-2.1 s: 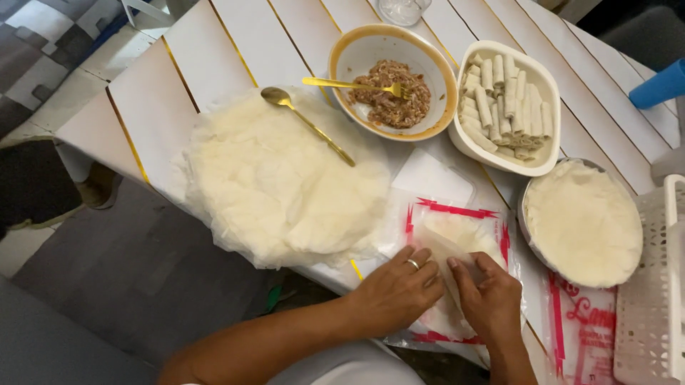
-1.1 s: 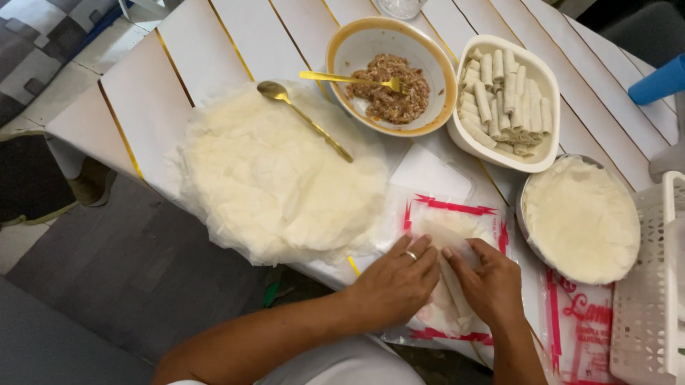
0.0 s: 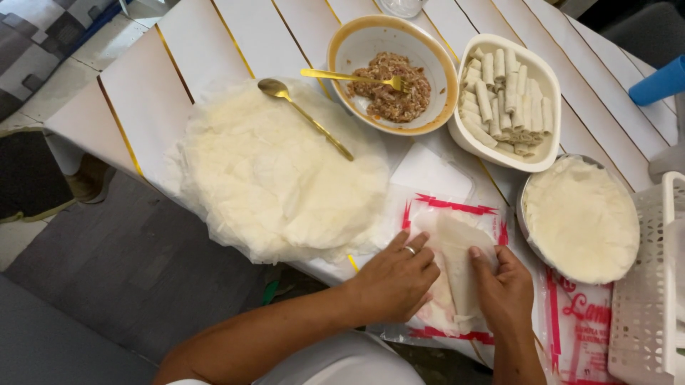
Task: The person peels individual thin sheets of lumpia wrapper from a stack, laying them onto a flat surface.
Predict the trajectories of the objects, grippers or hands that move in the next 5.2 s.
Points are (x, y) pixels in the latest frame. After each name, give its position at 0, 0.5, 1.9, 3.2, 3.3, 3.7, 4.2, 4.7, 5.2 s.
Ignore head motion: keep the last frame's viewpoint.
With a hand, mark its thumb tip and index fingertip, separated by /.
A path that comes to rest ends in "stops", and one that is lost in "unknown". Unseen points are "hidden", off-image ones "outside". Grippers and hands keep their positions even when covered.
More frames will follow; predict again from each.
small stack of round lumpia wrappers: (456, 269) (459, 271) (463, 272) stops
left hand: (429, 298)/(431, 270) (432, 297)/(434, 265) (432, 295)/(431, 256) (441, 276)/(441, 240) (442, 276)/(440, 241) (442, 277)/(440, 241) (468, 290)/(468, 257) (474, 289)/(477, 246) (473, 289)/(471, 236)
right hand: (474, 248)/(472, 264) (480, 250)/(475, 257) (491, 250)/(488, 271) (507, 247)/(503, 272) (508, 250)/(504, 274) (515, 255)/(508, 273) (521, 268)/(500, 277) (499, 273)/(487, 272) (486, 254)/(480, 255)

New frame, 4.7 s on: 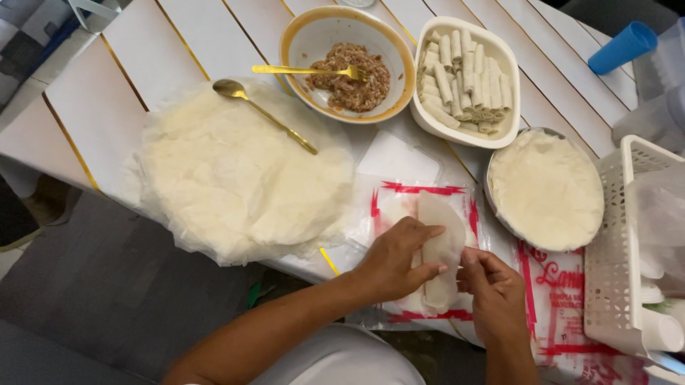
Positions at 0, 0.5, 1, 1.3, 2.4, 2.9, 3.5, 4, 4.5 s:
small stack of round lumpia wrappers: (439, 252) (436, 253) (426, 254) (426, 254) (429, 255) (426, 255) (424, 253) (427, 253) (434, 254)
left hand: (443, 270)/(443, 227) (441, 270)/(436, 219) (419, 225)/(415, 209) (424, 227)/(409, 205) (416, 252)/(425, 233) (414, 248)/(417, 245) (407, 249)/(411, 246) (400, 255)/(397, 245) (387, 259)/(384, 263)
right hand: (466, 252)/(457, 252) (453, 235)/(448, 237) (434, 241)/(428, 246) (423, 249)/(420, 251) (439, 237)/(439, 229) (433, 244)/(437, 227) (426, 247)/(420, 237) (460, 284)/(476, 262) (484, 268)/(480, 251)

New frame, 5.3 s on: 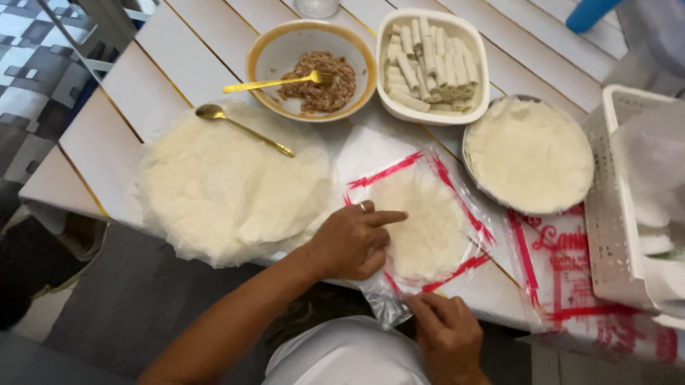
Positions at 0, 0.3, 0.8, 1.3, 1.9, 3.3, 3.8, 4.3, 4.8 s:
small stack of round lumpia wrappers: (420, 227) (438, 234) (451, 242) (451, 239) (447, 239) (409, 233) stops
clear plastic bag with red border: (417, 227) (436, 240) (448, 248) (448, 247) (444, 245) (406, 243) stops
left hand: (374, 251)/(378, 250) (412, 255)/(398, 265) (451, 281)/(453, 269) (448, 272)/(440, 269) (446, 282)/(446, 273) (422, 255)/(420, 258) (418, 255)/(416, 258) (417, 255)/(416, 258) (410, 250)/(409, 257)
right hand: (421, 305)/(408, 295) (503, 311)/(486, 299) (528, 334)/(512, 313) (464, 277)/(473, 277) (458, 274)/(470, 275) (434, 264)/(443, 261) (433, 264)/(442, 262) (430, 262)/(431, 265) (433, 262)/(434, 267)

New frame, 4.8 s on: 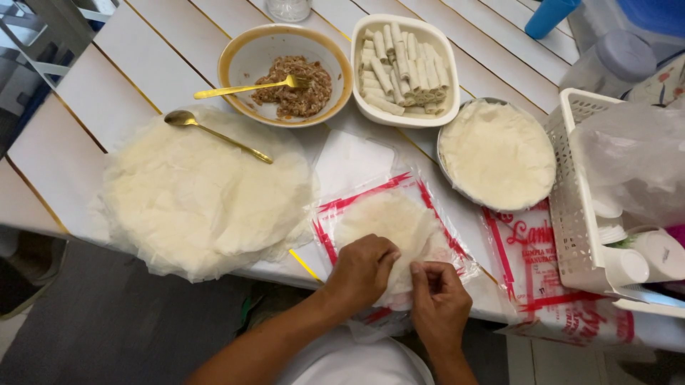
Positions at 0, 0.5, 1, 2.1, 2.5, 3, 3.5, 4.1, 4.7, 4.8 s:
left hand: (394, 254)/(393, 260) (409, 256)/(408, 260) (405, 254)/(404, 259) (406, 255)/(405, 258) (403, 258)/(404, 262) (393, 248)/(393, 256) (407, 253)/(409, 252) (402, 250)/(402, 253) (395, 243)/(395, 252) (394, 243)/(394, 250)

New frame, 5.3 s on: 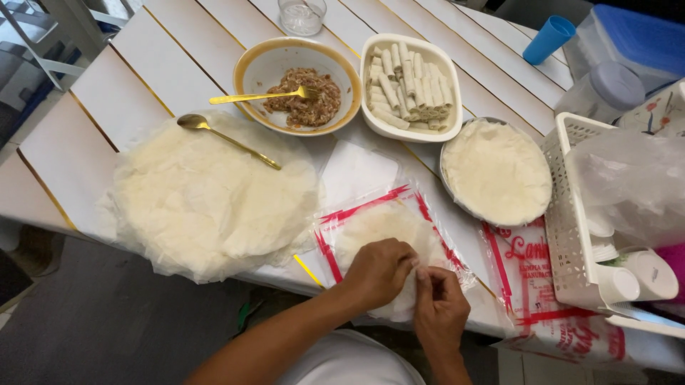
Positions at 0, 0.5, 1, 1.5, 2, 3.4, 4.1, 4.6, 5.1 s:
left hand: (413, 260)/(412, 262) (406, 260)/(409, 260) (401, 254)/(401, 259) (408, 262)/(407, 262) (408, 255)/(402, 262) (404, 254)/(396, 263) (415, 263)/(410, 256) stops
right hand: (423, 272)/(422, 271) (424, 263)/(422, 264) (425, 265)/(425, 266) (421, 262)/(419, 262) (426, 262)/(425, 264) (430, 261)/(426, 263) (429, 259)/(425, 257) (426, 260)/(428, 249) (429, 258)/(427, 256)

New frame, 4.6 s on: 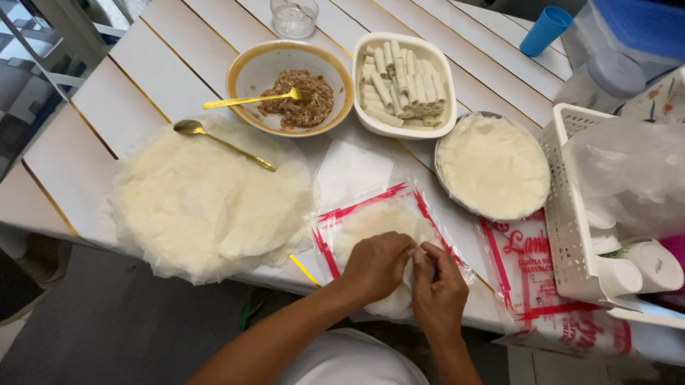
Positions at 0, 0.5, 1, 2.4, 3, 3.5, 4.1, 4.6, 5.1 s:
left hand: (409, 251)/(411, 256) (404, 253)/(408, 253) (403, 250)/(403, 251) (412, 250)/(409, 248) (407, 248)/(403, 254) (410, 248)/(402, 255) (404, 247)/(400, 250) (409, 251)/(407, 241) (403, 251)/(413, 241)
right hand: (420, 256)/(422, 246) (423, 254)/(421, 252) (426, 255)/(422, 256) (424, 255)/(420, 255) (421, 252)/(424, 246) (427, 253)/(425, 252) (431, 254)/(428, 250) (421, 255)/(418, 251) (423, 256)/(426, 229)

